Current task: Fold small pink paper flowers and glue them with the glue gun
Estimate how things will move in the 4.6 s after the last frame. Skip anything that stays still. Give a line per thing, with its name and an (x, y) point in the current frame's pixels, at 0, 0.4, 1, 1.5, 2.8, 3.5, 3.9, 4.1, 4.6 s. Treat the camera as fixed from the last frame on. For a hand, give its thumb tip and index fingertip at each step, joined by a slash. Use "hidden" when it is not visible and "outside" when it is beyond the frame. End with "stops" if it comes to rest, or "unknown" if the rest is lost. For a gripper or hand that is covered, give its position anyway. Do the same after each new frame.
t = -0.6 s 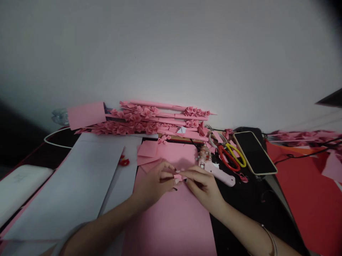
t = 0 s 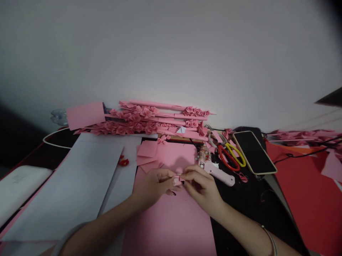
left hand: (182, 180)/(180, 182) (181, 176)/(177, 178) (181, 177)/(179, 179) (183, 189)/(178, 192) (177, 180)/(181, 173) (174, 181)/(180, 177) (173, 181)/(179, 177) (175, 181)/(179, 178) (178, 172)/(175, 192)
right hand: (186, 180)/(179, 181) (188, 187)/(176, 177) (189, 181)/(178, 174) (181, 183)/(187, 197) (183, 183)/(190, 194) (183, 185)/(190, 193) (183, 186)/(189, 194) stops

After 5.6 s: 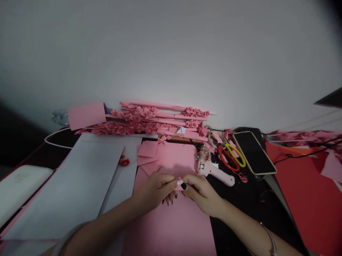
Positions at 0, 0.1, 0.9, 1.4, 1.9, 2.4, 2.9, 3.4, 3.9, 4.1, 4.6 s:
left hand: (181, 181)/(175, 196) (181, 181)/(175, 197) (184, 189)/(179, 204) (179, 187)/(176, 203) (181, 198)/(177, 207) (182, 201)/(180, 205) (178, 183)/(181, 194) (177, 180)/(179, 190) (178, 179)/(180, 188) (181, 181)/(182, 189) (181, 181)/(182, 190)
right hand: (183, 184)/(185, 195) (183, 185)/(186, 196) (183, 183)/(188, 195) (184, 185)/(194, 196) (183, 188)/(189, 199) (183, 188)/(189, 199) (185, 180)/(191, 193) (185, 182)/(180, 177) (188, 180)/(179, 177) (187, 179)/(179, 178) (187, 179)/(182, 179)

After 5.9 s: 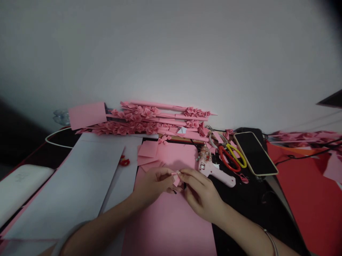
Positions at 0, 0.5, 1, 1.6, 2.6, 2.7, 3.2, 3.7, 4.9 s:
left hand: (182, 176)/(180, 181) (182, 184)/(183, 191) (181, 183)/(184, 186) (178, 177)/(179, 176) (175, 181)/(180, 180) (174, 181)/(179, 181) (176, 180)/(177, 181) (177, 181)/(178, 180) (181, 177)/(177, 196)
right hand: (188, 187)/(177, 178) (184, 182)/(188, 190) (187, 180)/(192, 191) (187, 179)/(191, 190) (184, 183)/(186, 193) stops

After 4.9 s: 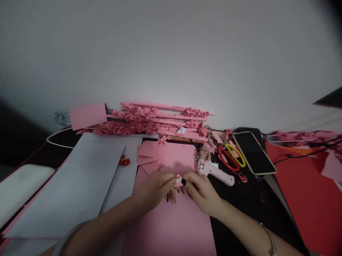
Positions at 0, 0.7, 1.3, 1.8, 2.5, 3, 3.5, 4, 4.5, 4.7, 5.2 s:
left hand: (180, 176)/(176, 195) (183, 184)/(181, 199) (182, 180)/(183, 190) (182, 182)/(180, 191) (181, 183)/(181, 190) (183, 180)/(181, 184) (183, 181)/(182, 185) (181, 182)/(185, 188) (182, 187)/(180, 193) (182, 187)/(181, 193) (182, 188)/(183, 196)
right hand: (184, 182)/(185, 191) (184, 182)/(187, 193) (186, 179)/(188, 184) (179, 185)/(185, 185) (179, 185)/(184, 182) (183, 179)/(180, 177) (183, 178)/(183, 179) (184, 178)/(187, 182) (183, 178)/(188, 184) stops

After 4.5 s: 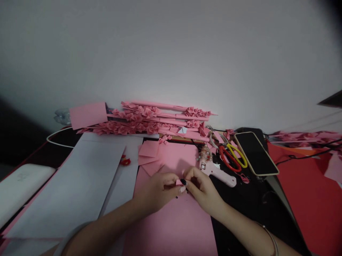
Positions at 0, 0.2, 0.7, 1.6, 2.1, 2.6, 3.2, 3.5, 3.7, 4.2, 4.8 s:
small folded pink paper: (180, 183) (180, 184) (179, 185) (180, 187) (181, 188) (182, 187) (184, 190) (183, 182) (181, 183) (182, 180) (181, 179)
left hand: (184, 188)/(181, 194) (183, 188)/(182, 194) (183, 189)/(184, 197) (185, 189)/(183, 199) (184, 191)/(185, 200) (186, 186)/(185, 196) (186, 189)/(186, 199) (183, 183)/(182, 192) (182, 182)/(183, 190) (186, 182)/(181, 189) (186, 179)/(180, 189)

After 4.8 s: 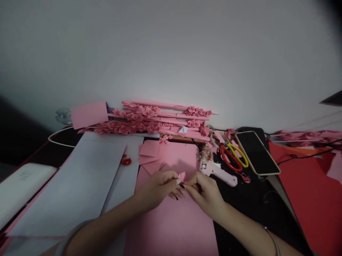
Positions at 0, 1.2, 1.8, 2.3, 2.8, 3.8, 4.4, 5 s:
left hand: (187, 179)/(181, 189) (186, 179)/(182, 187) (185, 186)/(181, 190) (187, 189)/(184, 193) (187, 189)/(184, 195) (182, 179)/(181, 170) (182, 181)/(184, 177) (182, 181)/(185, 182)
right hand: (185, 182)/(190, 191) (185, 178)/(191, 186) (185, 181)/(194, 192) (185, 180)/(193, 192) (184, 181)/(189, 194) (191, 178)/(181, 173) (185, 180)/(186, 181) (187, 176)/(190, 182)

